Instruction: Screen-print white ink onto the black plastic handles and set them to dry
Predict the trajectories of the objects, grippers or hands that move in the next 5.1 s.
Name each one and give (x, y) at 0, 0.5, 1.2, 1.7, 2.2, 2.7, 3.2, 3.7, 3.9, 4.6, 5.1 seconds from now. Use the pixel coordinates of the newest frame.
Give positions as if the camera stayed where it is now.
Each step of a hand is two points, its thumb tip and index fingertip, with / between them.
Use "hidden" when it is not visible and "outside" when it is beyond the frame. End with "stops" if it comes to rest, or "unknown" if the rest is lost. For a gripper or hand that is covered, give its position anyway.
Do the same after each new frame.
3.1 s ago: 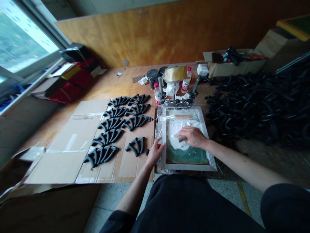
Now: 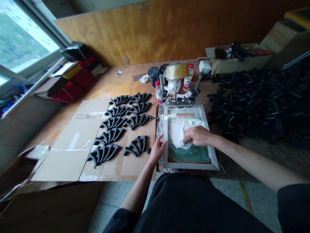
aluminium screen-printing frame: (188, 137) (190, 138) (218, 98) (218, 98) (218, 98) (224, 97) (195, 136) (188, 137) (187, 137) (191, 139) (217, 105)
small ink squeegee: (187, 138) (180, 118) hidden hidden hidden hidden (180, 110) (180, 127) (186, 143) (181, 111) (181, 92)
black plastic handle: hidden hidden (176, 138) (127, 159) (127, 156) stops
black plastic handle: hidden hidden hidden (224, 140) (185, 137) (181, 137) hidden hidden hidden hidden (180, 136)
left hand: (166, 141)/(163, 135) (165, 138)/(161, 132) (178, 138)/(183, 143) (131, 152)/(136, 158) (143, 132)/(144, 137) (149, 99)/(158, 107) (160, 130)/(165, 132) (166, 142)/(163, 135) (166, 142)/(164, 136) (161, 135)/(163, 132) (155, 108)/(163, 110)
right hand: (189, 140)/(186, 142) (181, 120)/(176, 111) (180, 140)/(181, 140) (225, 144)/(220, 143) (190, 135)/(189, 132) (184, 136)/(186, 136) (212, 121)/(211, 123) (181, 130)/(180, 130) (189, 140)/(184, 144) (186, 113)/(184, 103) (187, 137)/(190, 137)

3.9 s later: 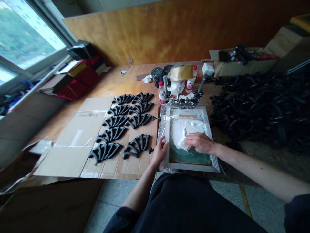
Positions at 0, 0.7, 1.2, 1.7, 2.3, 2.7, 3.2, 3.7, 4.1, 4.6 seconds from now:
aluminium screen-printing frame: (189, 138) (193, 140) (220, 107) (196, 106) stops
small ink squeegee: (187, 144) (184, 112) (184, 94) stops
black plastic handle: (129, 154) (129, 154) (129, 154) (129, 154) (126, 143) (125, 139) (124, 137) (126, 138) stops
black plastic handle: hidden hidden (183, 137) (175, 136) (158, 142) (147, 139) (148, 135) (146, 145) (145, 150) (145, 150)
bunch of black plastic handles: (141, 143) (141, 143) (141, 143) (141, 143) (137, 137) (137, 134) (134, 132) (139, 132) stops
left hand: (168, 143)/(165, 136) (163, 135)/(165, 132) (159, 108)/(166, 110) (150, 153)/(148, 149) (147, 146)/(142, 140) (145, 144)/(141, 137) (141, 140)/(137, 134) (143, 149)/(143, 151) (148, 151)/(145, 153) (144, 157)/(142, 158)
right hand: (190, 141)/(185, 145) (188, 114)/(186, 104) (189, 138)/(191, 138) (177, 137)/(179, 137) (156, 145)/(159, 142) (145, 137)/(147, 136) (145, 138)/(147, 138) (145, 148)/(147, 147) (196, 133)/(191, 134) (233, 145)/(230, 145)

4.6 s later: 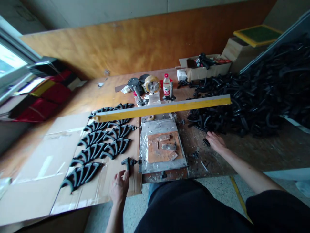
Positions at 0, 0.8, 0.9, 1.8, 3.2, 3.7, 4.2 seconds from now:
aluminium screen-printing frame: (162, 109) (175, 131) (165, 142) (168, 142) (170, 108) (170, 108) (175, 141)
small ink squeegee: (155, 100) (155, 100) (155, 100) (160, 148) (154, 99) stops
black plastic handle: (207, 142) hidden hidden hidden hidden (115, 170) (115, 170)
black plastic handle: hidden hidden (206, 146) (206, 146) (214, 143) (163, 144) hidden
left hand: (127, 172)/(125, 172) (125, 129)/(137, 130) (136, 141)/(141, 140) (148, 150)/(145, 144) unknown
right hand: (209, 141)/(207, 141) (172, 140)/(170, 136) unknown

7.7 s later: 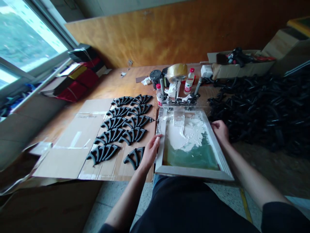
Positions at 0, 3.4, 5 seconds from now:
aluminium screen-printing frame: (189, 141) (195, 140) (220, 103)
left hand: (159, 138)/(162, 136) (155, 134)/(161, 133) (147, 108)/(160, 107)

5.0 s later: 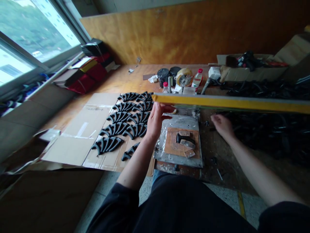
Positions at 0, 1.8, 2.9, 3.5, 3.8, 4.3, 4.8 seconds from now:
aluminium screen-printing frame: (228, 103) (197, 139) (188, 140) (224, 100) (185, 101) stops
small ink squeegee: (186, 110) (186, 110) (187, 137) hidden hidden hidden hidden
black plastic handle: hidden hidden hidden (185, 138) (183, 137) (132, 164) (123, 172)
left hand: (155, 103)/(167, 103) (159, 125)/(166, 128) (167, 142)/(166, 139) (158, 102)/(167, 102) (178, 138)/(182, 141) (132, 160)/(139, 163) (125, 168)/(131, 173)
right hand: (210, 117)/(209, 119) (212, 123)/(208, 120) (185, 140)/(181, 137) (203, 125)/(204, 125) (188, 139)/(190, 140) (147, 164)/(146, 161) (136, 163)/(135, 163)

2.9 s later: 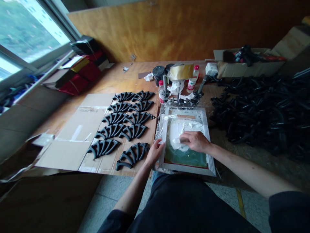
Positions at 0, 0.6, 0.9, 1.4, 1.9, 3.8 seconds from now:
aluminium screen-printing frame: (186, 139) (222, 98) (182, 100) stops
black plastic handle: hidden (182, 138) (180, 137) (129, 168) (121, 175) (124, 156)
left hand: (164, 143)/(163, 140) (152, 104)/(162, 103) (175, 140)/(179, 142) (129, 163)/(136, 165) (122, 171)/(129, 176) (131, 156)/(131, 162)
right hand: (183, 141)/(178, 138) (201, 124)/(202, 124) (186, 139)/(188, 140) (145, 167)/(143, 164) (133, 166)/(133, 166) (163, 153)/(168, 152)

